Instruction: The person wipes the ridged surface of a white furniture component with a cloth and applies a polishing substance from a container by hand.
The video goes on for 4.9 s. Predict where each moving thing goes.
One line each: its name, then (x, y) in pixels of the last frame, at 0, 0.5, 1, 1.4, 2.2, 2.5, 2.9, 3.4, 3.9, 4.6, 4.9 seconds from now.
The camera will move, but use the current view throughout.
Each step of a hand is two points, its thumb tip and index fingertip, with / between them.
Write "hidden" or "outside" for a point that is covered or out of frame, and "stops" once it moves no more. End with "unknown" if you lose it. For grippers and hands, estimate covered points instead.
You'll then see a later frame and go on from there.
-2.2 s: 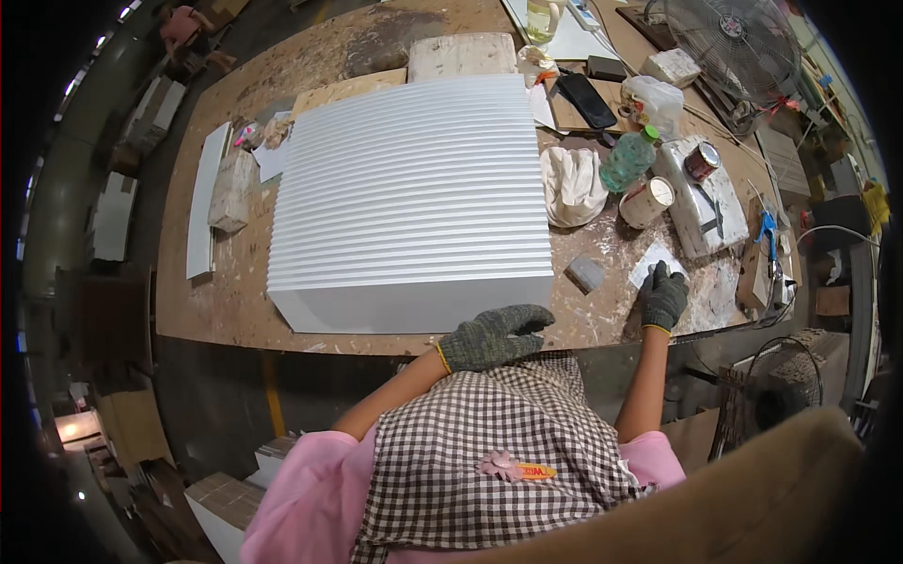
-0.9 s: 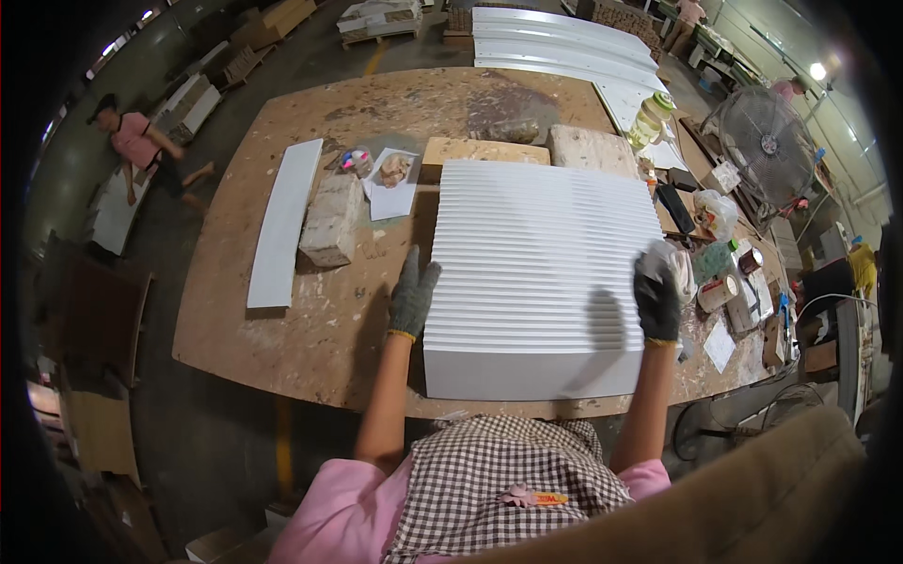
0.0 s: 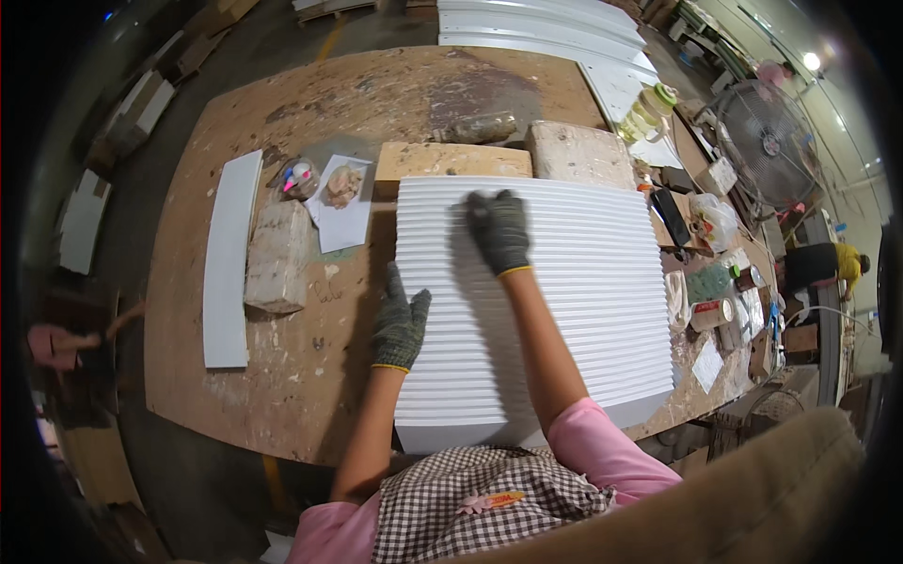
small folded grey-white sanding cloth: hidden hidden hidden (656, 220) (597, 210) (568, 206) (524, 201) (438, 206) hidden hidden hidden
right hand: (478, 211)/(481, 204) (539, 207)/(542, 201) (644, 216)/(649, 214) (646, 223)/(649, 221) (545, 220)/(550, 213) (521, 218)/(527, 214) (525, 218)/(520, 209) (452, 218)/(447, 210) (548, 209)/(552, 204) (507, 213)/(508, 209) (488, 215)/(491, 214)

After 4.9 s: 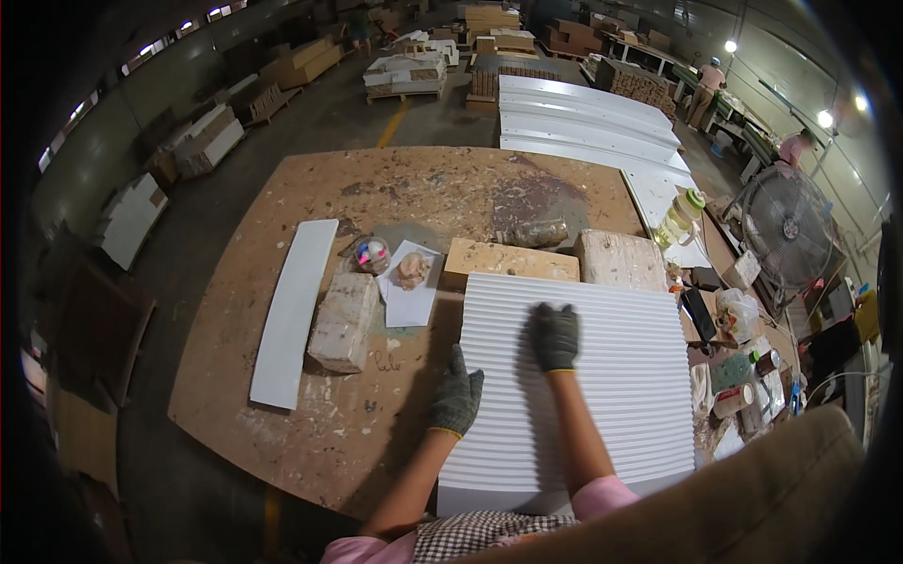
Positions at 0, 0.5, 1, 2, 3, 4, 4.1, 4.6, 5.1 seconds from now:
small folded grey-white sanding cloth: hidden hidden hidden hidden (686, 315) hidden hidden hidden (582, 305)
left hand: (480, 374)/(451, 346) (478, 375)/(451, 348) (474, 374)/(447, 344) (463, 367)/(442, 341) (468, 374)/(444, 344) stops
right hand: (539, 313)/(542, 312) (598, 326)/(600, 320) (630, 333)/(634, 330) (664, 341)/(670, 337) (683, 321)/(687, 319) (495, 320)/(499, 317) (464, 319)/(467, 312) (496, 308)/(500, 297) (588, 317)/(579, 306)

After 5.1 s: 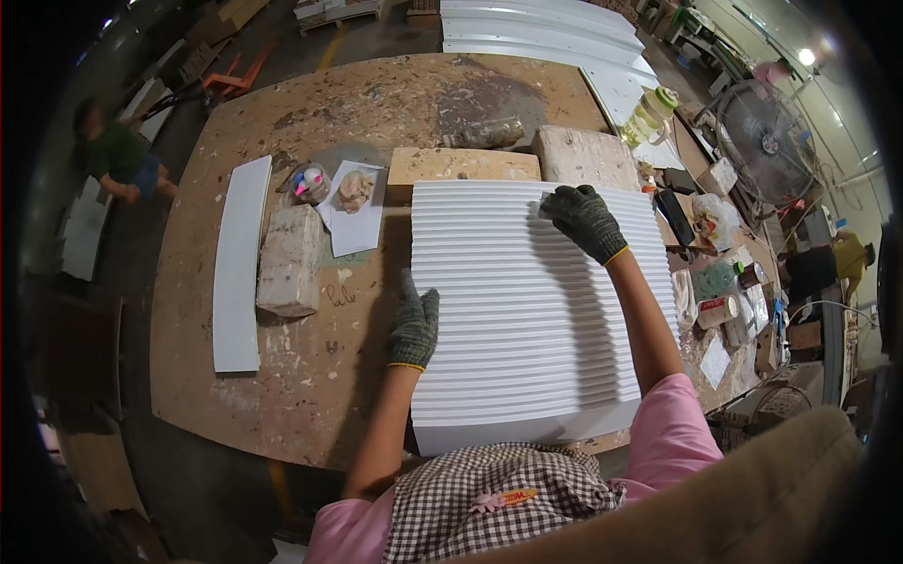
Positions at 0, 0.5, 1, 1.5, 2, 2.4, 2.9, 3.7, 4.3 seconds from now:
small folded grey-white sanding cloth: (546, 207) (452, 199) (452, 202) (448, 197) (474, 200) (496, 203) (523, 207) (489, 207) (463, 208)
right hand: (555, 220)/(543, 208) (465, 214)/(454, 210) (464, 211)/(452, 205) (457, 208)/(448, 203) (479, 221)/(484, 220) (593, 213)/(598, 210) (527, 225)/(516, 212) (532, 218)/(522, 218) (475, 219)/(463, 208)

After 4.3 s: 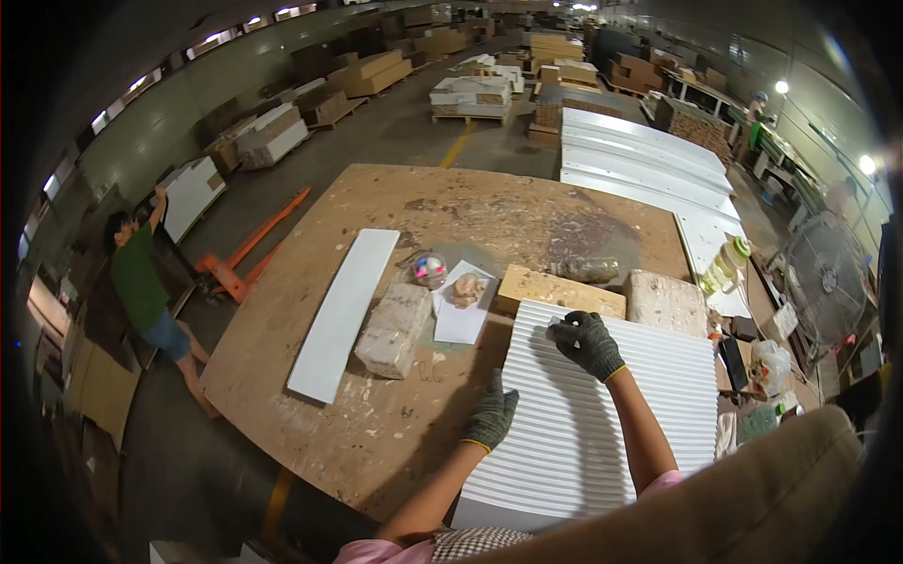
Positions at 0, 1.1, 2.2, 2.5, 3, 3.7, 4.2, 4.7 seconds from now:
small folded grey-white sanding cloth: (556, 330) (580, 336) hidden hidden (704, 364) (601, 334) (500, 305) hidden
right hand: (563, 342)/(556, 330) (589, 351)/(578, 332) (618, 342)/(621, 346) (687, 347)/(691, 346) (707, 365)/(714, 357) (668, 359)/(675, 359) (497, 323)/(501, 316) (675, 338)/(677, 344)

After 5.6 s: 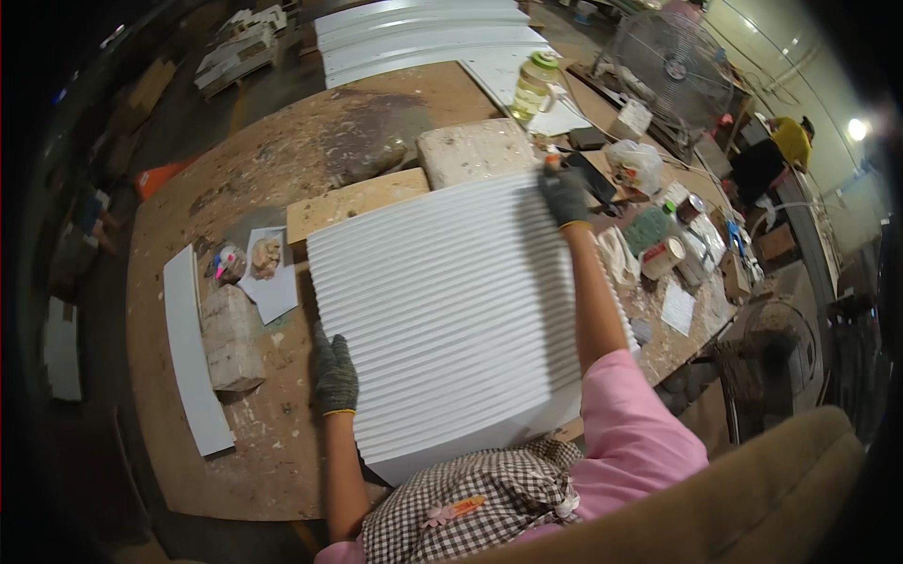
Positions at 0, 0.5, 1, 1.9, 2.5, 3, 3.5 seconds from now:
small folded grey-white sanding cloth: hidden (589, 221) (590, 233) (303, 323) hidden hidden hidden
left hand: (339, 338)/(317, 324) (411, 421)/(380, 387) (446, 433)/(419, 395) (381, 415)/(336, 397) (373, 422)/(344, 404) stops
right hand: (533, 177)/(538, 179) (580, 223)/(585, 219) (587, 239)/(592, 231) (313, 335)/(311, 327) (370, 299)/(375, 293) (434, 321)/(436, 315) (361, 331)/(361, 328)

